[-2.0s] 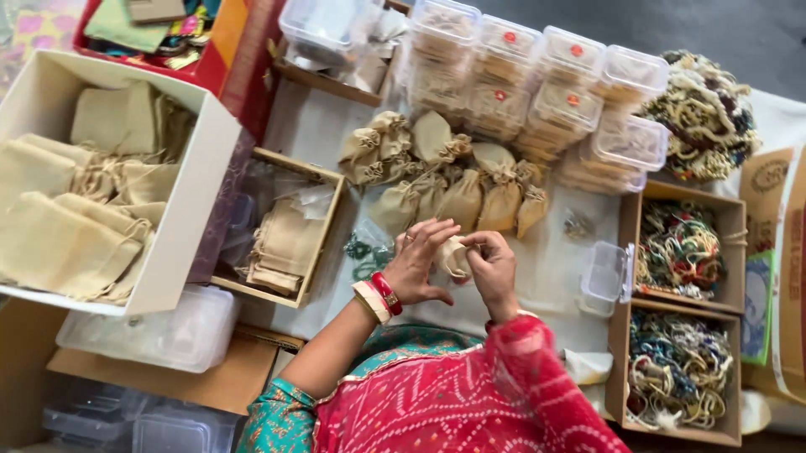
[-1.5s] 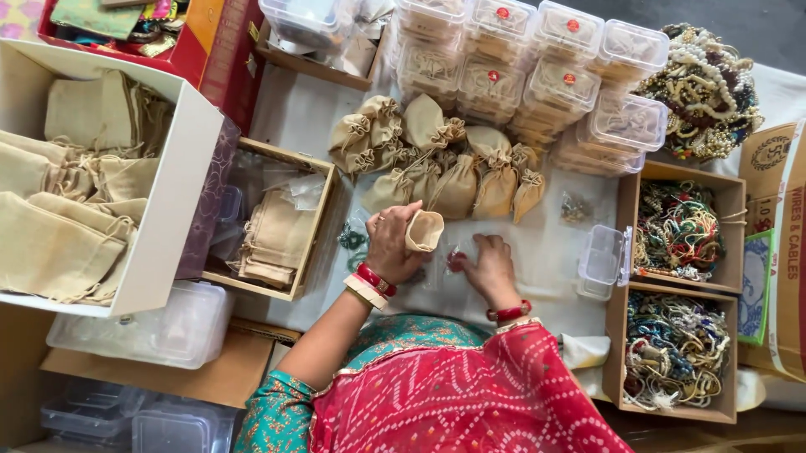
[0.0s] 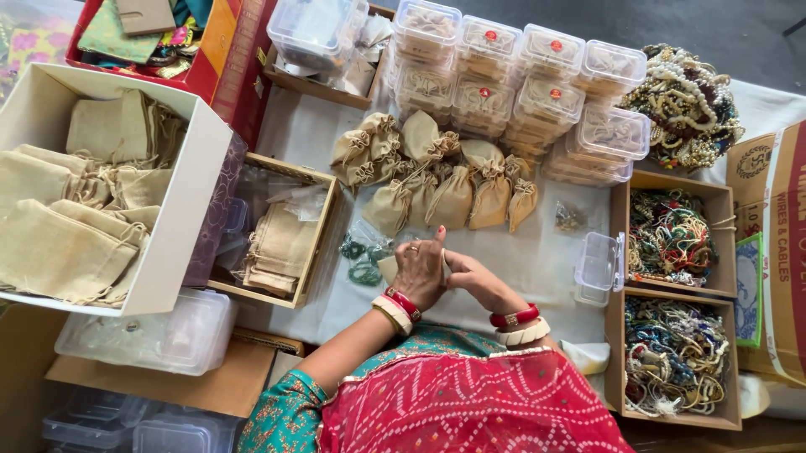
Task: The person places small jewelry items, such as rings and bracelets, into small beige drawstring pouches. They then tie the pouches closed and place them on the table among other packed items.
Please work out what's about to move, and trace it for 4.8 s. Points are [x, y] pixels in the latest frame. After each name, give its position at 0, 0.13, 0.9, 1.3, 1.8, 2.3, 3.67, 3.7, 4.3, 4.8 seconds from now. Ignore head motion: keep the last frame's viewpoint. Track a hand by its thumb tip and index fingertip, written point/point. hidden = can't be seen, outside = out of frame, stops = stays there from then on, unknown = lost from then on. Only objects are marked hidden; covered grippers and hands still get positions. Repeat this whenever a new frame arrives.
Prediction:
beige drawstring pouch: [409, 266] [449, 267] [469, 267] [476, 252] [507, 257] [499, 221] stops
beige drawstring pouch: hidden hidden hidden hidden hidden hidden [438, 253] [444, 254] [478, 249] [430, 237]
left hand: [446, 271]/[439, 227] [455, 292]/[443, 226] [452, 237]/[463, 226] [402, 215]/[409, 207] [509, 267]/[505, 247] [383, 229]/[373, 220] [422, 244]/[409, 227] [432, 247]/[419, 230] [458, 262]/[456, 255] [441, 249]/[425, 209]
right hand: [450, 280]/[426, 252] [457, 276]/[436, 263] [491, 262]/[485, 262] [527, 267]/[509, 269] [518, 283]/[527, 248] [525, 234]/[531, 218] [466, 292]/[468, 259] [462, 294]/[465, 260] [499, 263]/[496, 253] [460, 236]/[453, 228]

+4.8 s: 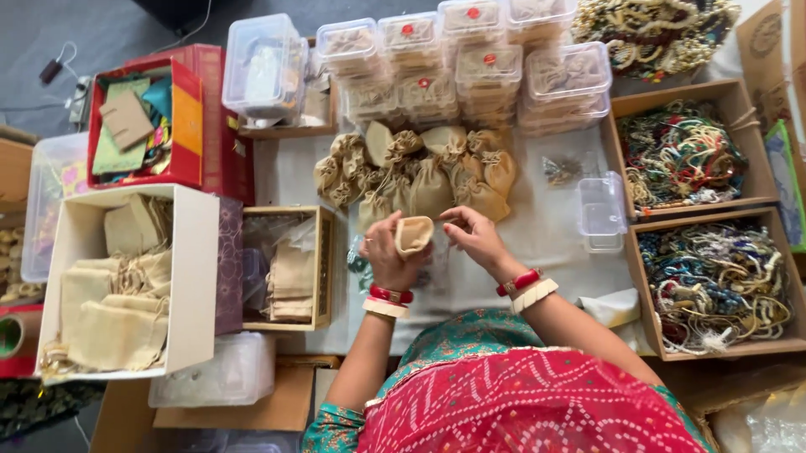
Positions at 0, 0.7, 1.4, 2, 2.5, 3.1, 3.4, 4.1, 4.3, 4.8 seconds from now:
beige drawstring pouch: [413, 237] [380, 240] [425, 244] [437, 237] [459, 237] [446, 230] [481, 257] [523, 151] [526, 138] [484, 158]
left hand: [429, 243]/[398, 214] [394, 249]/[362, 218] [428, 256]/[428, 213] [451, 245]/[421, 186] [448, 224]/[454, 210] [386, 210]/[397, 213] [435, 222]/[448, 228] [287, 263]/[284, 263] [276, 264]/[273, 264] [387, 442]/[399, 424]
right hand: [447, 226]/[441, 219] [435, 233]/[443, 224] [423, 238]/[420, 230] [444, 240]/[435, 206] [480, 227]/[480, 200] [512, 232]/[506, 239] [474, 272]/[471, 241] [533, 122]/[541, 111] [535, 118]/[542, 107] [487, 139]/[481, 145]

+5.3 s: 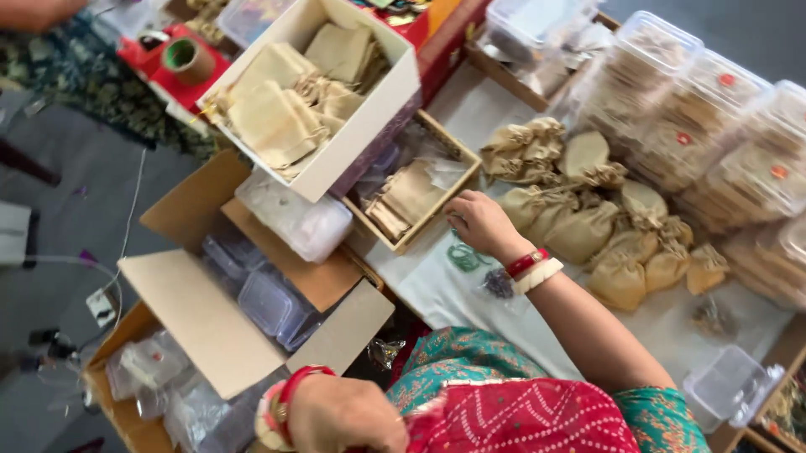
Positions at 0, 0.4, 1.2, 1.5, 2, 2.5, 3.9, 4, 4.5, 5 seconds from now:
beige drawstring pouch: hidden [416, 180] [518, 228] [566, 261] [556, 286] [524, 245] [554, 301] [560, 306] [571, 311] [561, 309]
flat beige drawstring pouch: hidden hidden [469, 202] [478, 224] stops
clear packet of dark purple jewelry: [500, 283] [500, 283] [500, 283] [500, 283] [500, 283] [500, 283] [577, 304] [587, 305] hidden hidden
left hand: outside outside/[401, 431] [517, 235]/[509, 229] [548, 271]/[555, 260] [548, 305]/[564, 260] [521, 267]/[518, 240] [548, 307]/[585, 275] [555, 310]/[588, 277] [569, 330]/[592, 272] [560, 297]/[557, 295]
right hand: [450, 220]/[447, 212] [411, 207]/[417, 188] [505, 255]/[513, 238] [554, 283]/[562, 268] [586, 288]/[576, 278] [541, 286]/[569, 256] [561, 311]/[577, 295] [576, 300]/[595, 296] [568, 326]/[565, 298] [572, 327]/[581, 294]

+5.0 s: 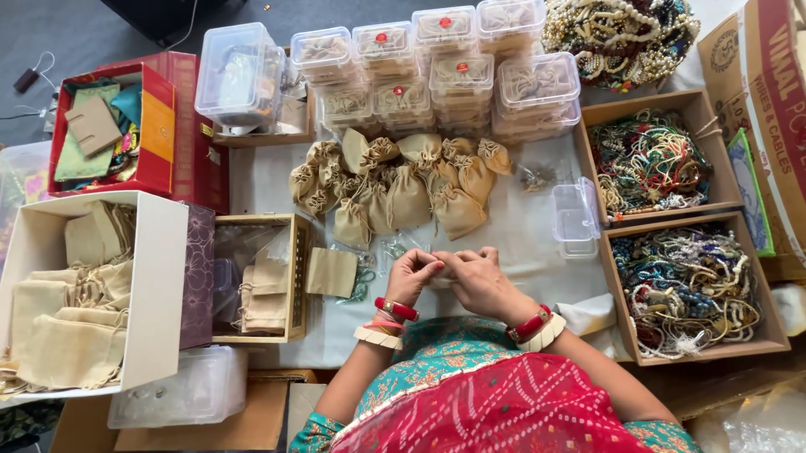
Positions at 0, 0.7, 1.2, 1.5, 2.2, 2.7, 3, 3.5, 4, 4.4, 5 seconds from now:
beige drawstring pouch: [441, 273] [445, 263] [441, 265] [439, 263] [437, 261] [455, 255] [464, 255] [446, 259] [441, 255] stops
left hand: [437, 263]/[435, 263] [425, 269]/[427, 255] [412, 260]/[415, 260] [411, 257]/[413, 259] [410, 253]/[406, 253] [446, 273]/[437, 272] [406, 253]/[400, 254] [438, 255]/[439, 245] [430, 253]/[431, 247] [425, 251]/[424, 245] [424, 257]/[420, 252]
right hand: [454, 282]/[436, 255] [464, 262]/[458, 250] [467, 258]/[472, 254] [471, 252]/[471, 248] [482, 249]/[488, 245] [448, 275]/[449, 265] [463, 260]/[468, 252] [456, 270]/[453, 236] [455, 261]/[459, 250] [469, 249]/[471, 248] [471, 244]/[470, 244]

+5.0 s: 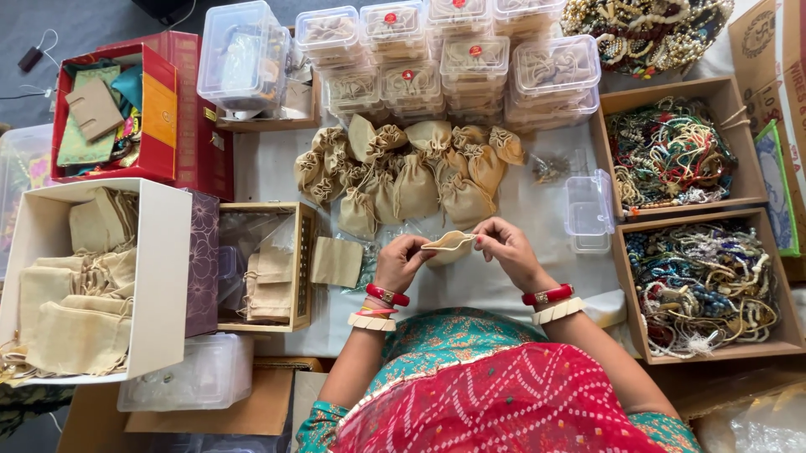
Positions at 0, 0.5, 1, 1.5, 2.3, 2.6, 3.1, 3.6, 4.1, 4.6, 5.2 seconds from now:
beige drawstring pouch: [448, 248] [446, 248] [451, 247] [450, 243] [444, 252] [448, 256] [458, 254] [461, 258] [471, 258] [460, 254] [489, 194]
left hand: [431, 251]/[427, 245] [416, 247]/[417, 247] [419, 251]/[413, 253] [418, 254]/[411, 258] [402, 246]/[400, 242] [415, 252]/[415, 240] [411, 246]/[411, 239] [445, 258]/[448, 255] [434, 248]/[429, 250] [451, 260]/[441, 231] [427, 262]/[417, 241]
right hand: [479, 238]/[478, 238] [482, 238]/[485, 239] [495, 225]/[497, 230] [490, 229]/[492, 233] [458, 269]/[456, 241] [448, 267]/[444, 246] [468, 253]/[463, 245] [463, 262]/[465, 246] [462, 260]/[466, 253] [458, 255]/[459, 247] [491, 199]/[486, 197]

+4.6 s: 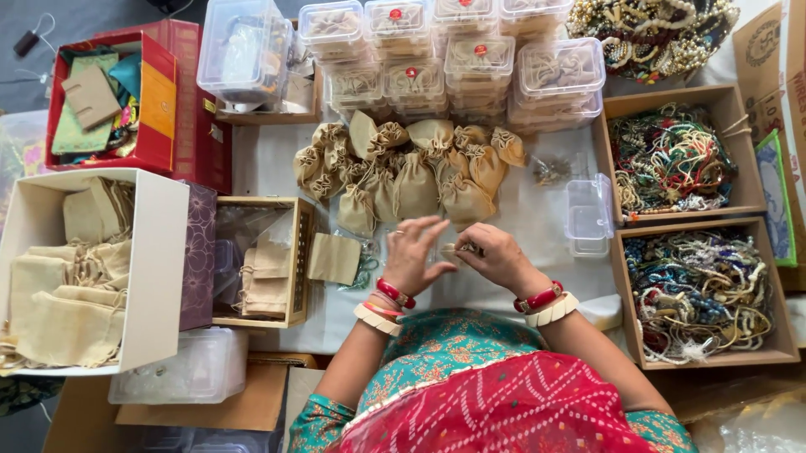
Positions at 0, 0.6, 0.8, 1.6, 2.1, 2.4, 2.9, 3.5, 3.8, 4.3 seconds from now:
beige drawstring pouch: [461, 253] [491, 194] [478, 192] [490, 190] [466, 222] [450, 228] [450, 231] [458, 230] [464, 236] [508, 217]
left hand: [452, 259]/[443, 229] [427, 260]/[417, 238] [411, 263]/[403, 244] [414, 253]/[408, 239] [450, 226]/[445, 212] [433, 220]/[436, 212] [425, 218]/[429, 214] [441, 228]/[436, 215] [450, 241]/[445, 237] [450, 240]/[447, 234]
right hand: [460, 253]/[461, 246] [494, 198]/[489, 196] [480, 187]/[467, 176] [494, 176]/[493, 168] [483, 201]/[486, 186] [471, 231]/[478, 183] [475, 232]/[471, 199] [476, 238]/[466, 220] [474, 235]/[472, 217] [522, 210]/[525, 195]

